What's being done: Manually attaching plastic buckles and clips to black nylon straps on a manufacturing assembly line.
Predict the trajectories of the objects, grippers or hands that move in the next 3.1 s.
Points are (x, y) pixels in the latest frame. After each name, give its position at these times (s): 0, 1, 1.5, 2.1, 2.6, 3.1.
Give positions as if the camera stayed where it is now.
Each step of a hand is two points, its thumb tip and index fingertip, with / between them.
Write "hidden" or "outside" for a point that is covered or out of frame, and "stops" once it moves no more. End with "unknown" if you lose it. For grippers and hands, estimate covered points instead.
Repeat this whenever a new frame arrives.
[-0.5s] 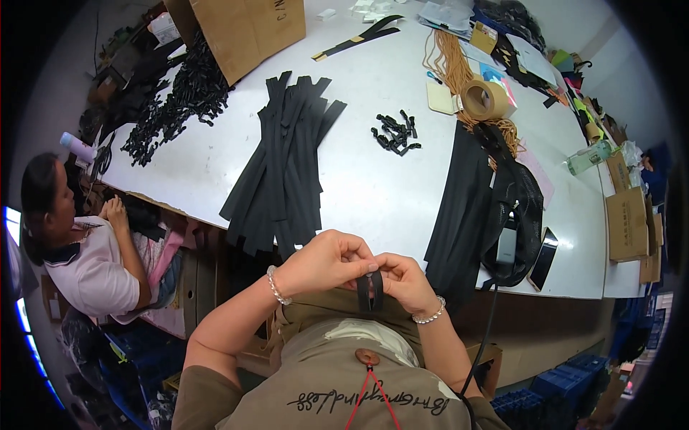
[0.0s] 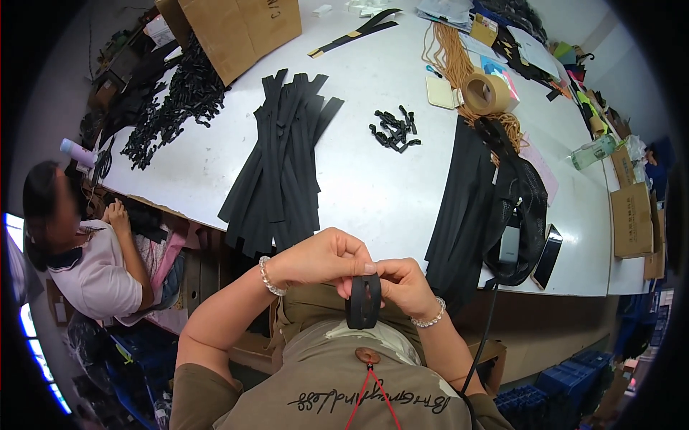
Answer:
black nylon zipper strap: (364, 302) (349, 317) (353, 303) (349, 322) (367, 311) (354, 290)
left hand: (373, 269)/(369, 279) (360, 287)/(364, 290) (365, 265)/(360, 276) (359, 288)/(359, 298) (357, 277)/(352, 290) (352, 246)/(350, 259)
right hand: (371, 282)/(364, 286) (362, 298)/(362, 297) (356, 293)/(350, 292) (362, 317)/(359, 312) (364, 295)/(356, 298) (363, 296)/(356, 292)

